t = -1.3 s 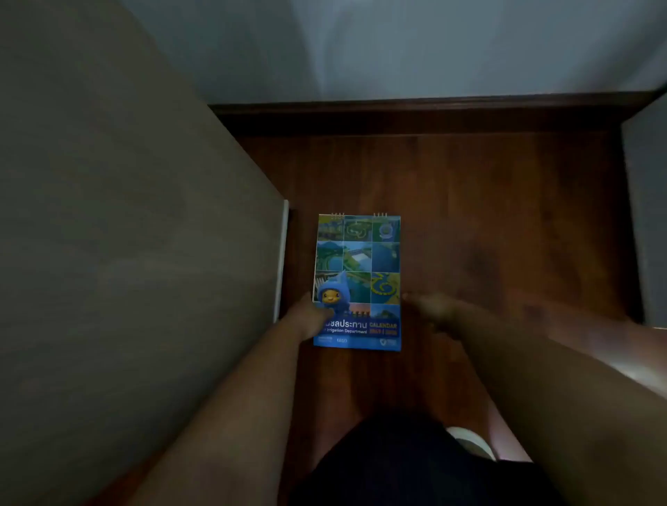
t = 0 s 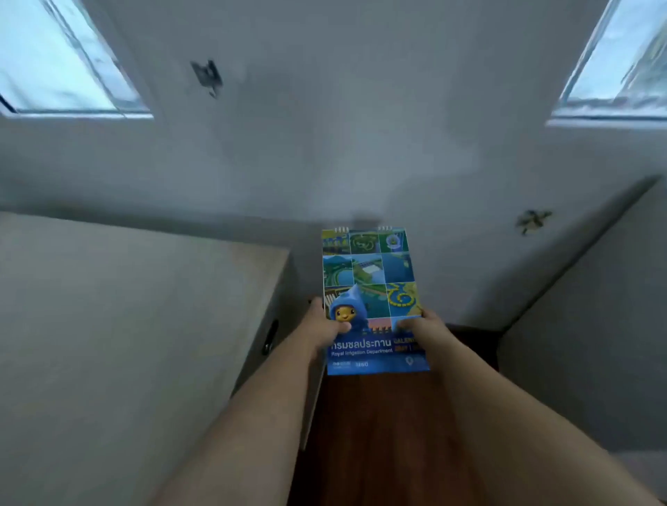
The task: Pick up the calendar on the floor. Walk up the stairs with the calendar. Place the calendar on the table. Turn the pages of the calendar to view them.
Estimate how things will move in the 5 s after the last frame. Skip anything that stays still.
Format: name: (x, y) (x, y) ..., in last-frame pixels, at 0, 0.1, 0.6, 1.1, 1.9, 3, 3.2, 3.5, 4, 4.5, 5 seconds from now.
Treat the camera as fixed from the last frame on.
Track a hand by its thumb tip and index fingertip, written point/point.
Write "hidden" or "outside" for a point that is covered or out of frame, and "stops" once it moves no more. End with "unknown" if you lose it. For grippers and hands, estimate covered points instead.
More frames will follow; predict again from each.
blue spiral-bound desk calendar: (372, 298) (363, 275) (5, 262) outside outside outside outside outside outside outside outside
left hand: (354, 327)/(328, 305) (344, 307)/(318, 288) outside unknown
right hand: (395, 331)/(400, 316) (386, 305)/(398, 294) (96, 287)/(97, 274) outside outside outside outside outside outside outside outside

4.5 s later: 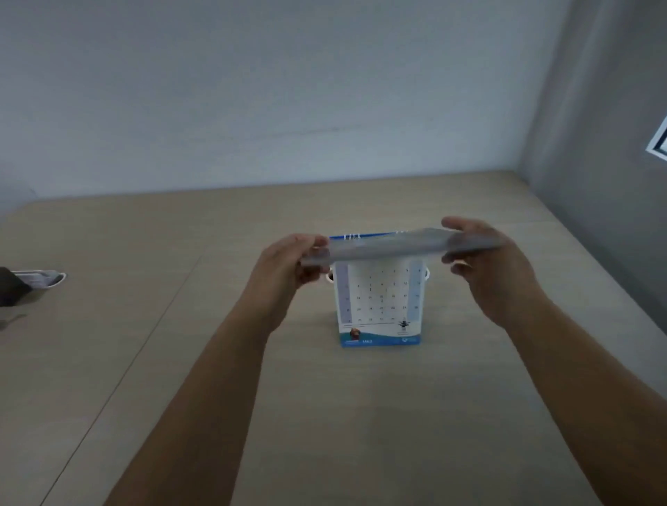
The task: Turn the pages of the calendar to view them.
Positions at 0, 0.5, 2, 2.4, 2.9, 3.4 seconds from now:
left hand: (314, 246)/(327, 245) (341, 234)/(347, 238) (339, 235)/(340, 215) (327, 219)/(333, 192) (326, 254)/(329, 239) (334, 261)/(331, 257)
right hand: (458, 233)/(444, 225) (417, 221)/(408, 218) (409, 217)/(413, 229) (429, 182)/(423, 191) (418, 209)/(419, 213) (414, 229)/(411, 237)

